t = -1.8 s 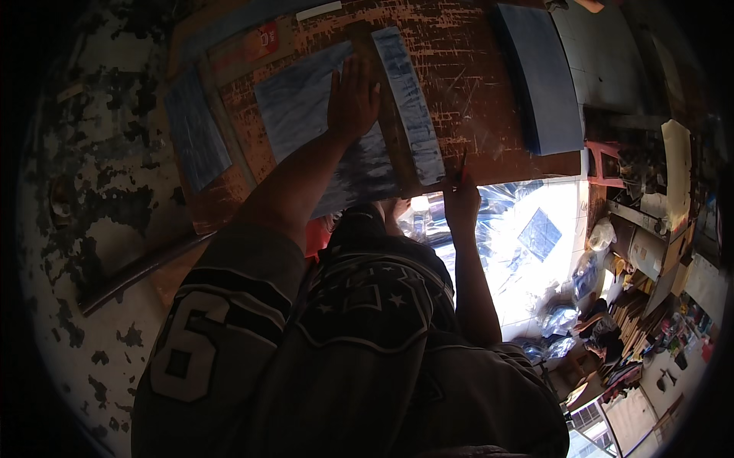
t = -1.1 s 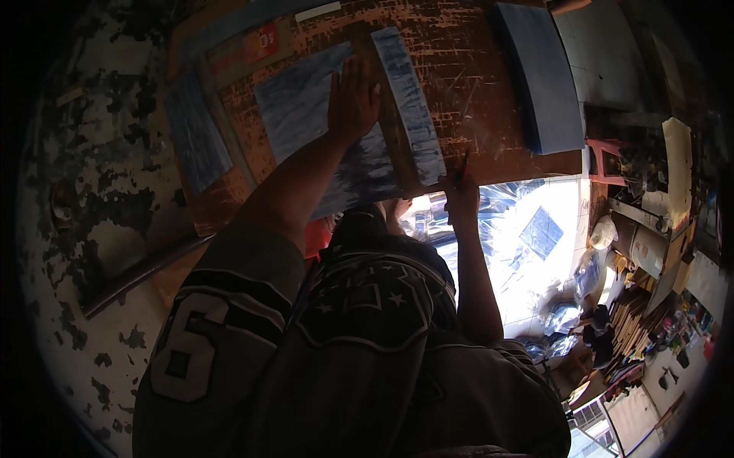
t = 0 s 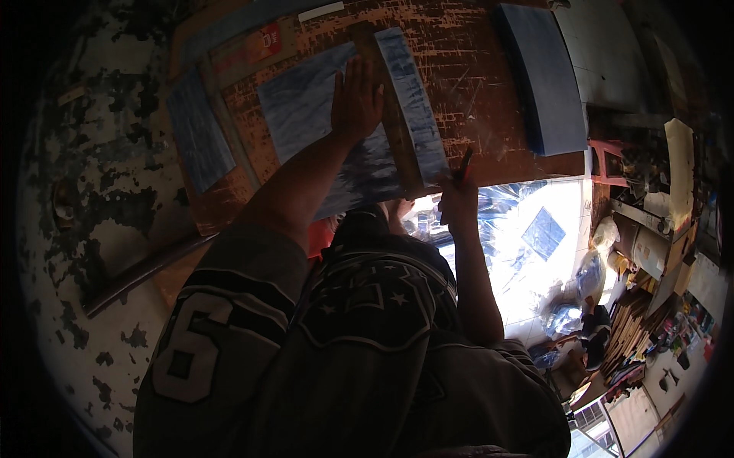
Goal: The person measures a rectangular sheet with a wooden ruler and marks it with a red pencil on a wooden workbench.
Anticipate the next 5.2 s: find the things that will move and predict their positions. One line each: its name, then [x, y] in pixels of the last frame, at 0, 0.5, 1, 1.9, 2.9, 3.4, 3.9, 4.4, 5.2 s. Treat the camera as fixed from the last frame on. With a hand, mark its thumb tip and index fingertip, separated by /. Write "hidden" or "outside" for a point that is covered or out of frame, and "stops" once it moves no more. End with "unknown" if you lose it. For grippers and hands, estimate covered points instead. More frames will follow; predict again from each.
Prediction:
red-handled utility knife: [463, 167] [488, 151] [538, 108] [474, 176] [459, 184] [470, 175] [467, 169] [462, 177] [442, 181]
clear plastic strip: [415, 105] [417, 101] [467, 89] stops
right hand: [440, 175]/[446, 179] [462, 151]/[459, 156] [502, 101]/[503, 97] [461, 178]/[466, 173] [444, 188]/[458, 179] [449, 180]/[457, 180] [448, 175]/[455, 178] [442, 181]/[454, 179] [421, 191]/[429, 190]

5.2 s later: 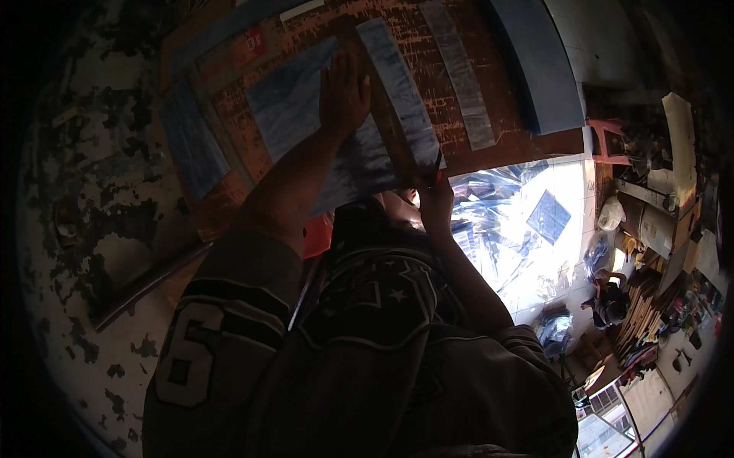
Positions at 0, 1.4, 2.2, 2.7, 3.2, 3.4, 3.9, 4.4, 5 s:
red-handled utility knife: [438, 169] [436, 173] [433, 134] [376, 38] [368, 43] [373, 58] [409, 140] [443, 191] [373, 39]
right hand: [418, 180]/[426, 179] [417, 179]/[422, 176] [425, 140]/[433, 129] [374, 53]/[375, 29] [364, 60]/[367, 32] [370, 77]/[377, 49] [417, 169]/[410, 133] [441, 221]/[447, 186] [375, 53]/[374, 29]

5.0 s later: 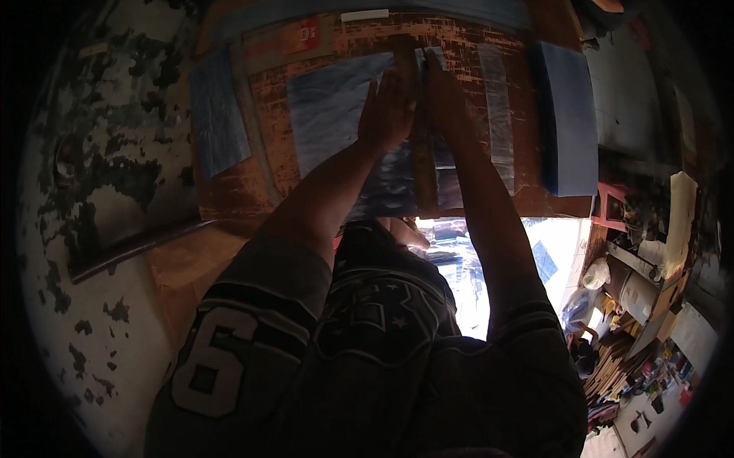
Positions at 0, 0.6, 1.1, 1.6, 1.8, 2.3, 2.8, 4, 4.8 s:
red-handled utility knife: [427, 65] [423, 88] [446, 245] [437, 82] [424, 59] [423, 71] [444, 246] [537, 230] [440, 150]
right hand: [425, 80]/[430, 56] [419, 113]/[430, 85] [444, 269]/[454, 235] [438, 106]/[443, 80] [420, 78]/[429, 50] [418, 94]/[427, 65] [453, 269]/[452, 235] [520, 246]/[523, 239] [424, 153]/[443, 165]

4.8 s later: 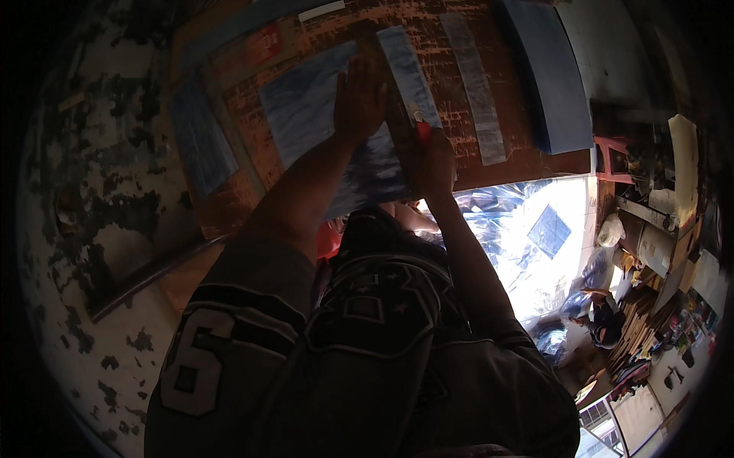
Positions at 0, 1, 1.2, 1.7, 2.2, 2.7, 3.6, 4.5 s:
red-handled utility knife: [421, 127] [527, 188] [529, 211] [523, 226] [537, 226] [541, 227] [543, 211] [535, 196]
left hand: [386, 87]/[372, 59] [385, 86]/[374, 58] [385, 85]/[374, 58] [384, 83]/[373, 55] [428, 123]/[436, 91] [451, 245]/[447, 226] [473, 296]/[463, 282] [402, 135]/[383, 86]
right hand: [405, 134]/[428, 142] [504, 193]/[517, 190] [508, 210]/[520, 208] [509, 221]/[509, 231] [523, 220]/[518, 228] [529, 230]/[509, 240] [528, 211]/[522, 218] [535, 201]/[520, 195]

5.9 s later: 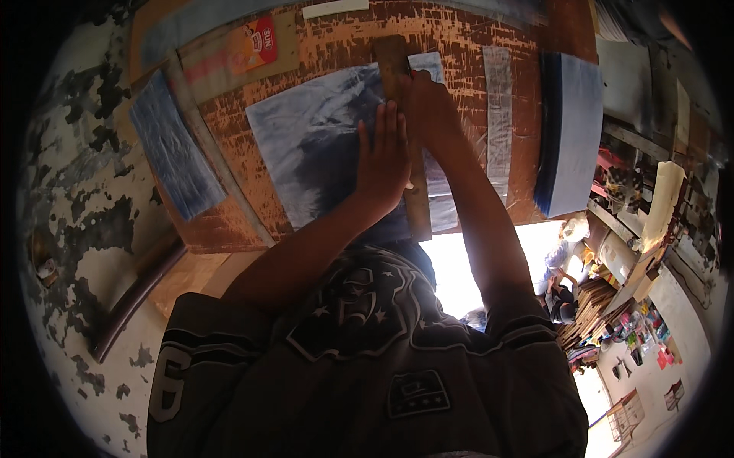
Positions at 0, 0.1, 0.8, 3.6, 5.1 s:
red-handled utility knife: [408, 71] [409, 70] [431, 261] [412, 55] [449, 120]
left hand: [408, 177]/[398, 117] [408, 176]/[398, 116] [398, 166]/[390, 96] [409, 170]/[398, 105] [407, 165]/[396, 94]
right hand: [405, 86]/[416, 87] [405, 87]/[415, 87] [425, 268]/[432, 261] [403, 69]/[405, 61] [442, 137]/[446, 129]

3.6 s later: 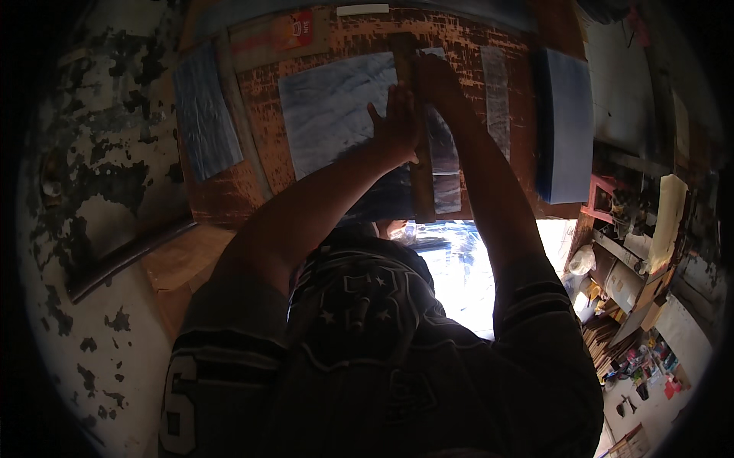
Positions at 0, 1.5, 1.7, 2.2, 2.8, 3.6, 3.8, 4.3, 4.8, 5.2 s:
red-handled utility knife: [421, 57] [452, 110] [433, 69] [410, 56] [439, 266] [416, 53] [411, 60] [437, 200] [464, 200] [428, 54]
right hand: [413, 68]/[415, 63] [445, 124]/[449, 119] [429, 90]/[431, 79] [407, 80]/[411, 72] [437, 267]/[437, 268] [411, 67]/[415, 59] [409, 76]/[413, 67] [432, 213]/[431, 200] [465, 211]/[461, 203] [421, 70]/[422, 64]

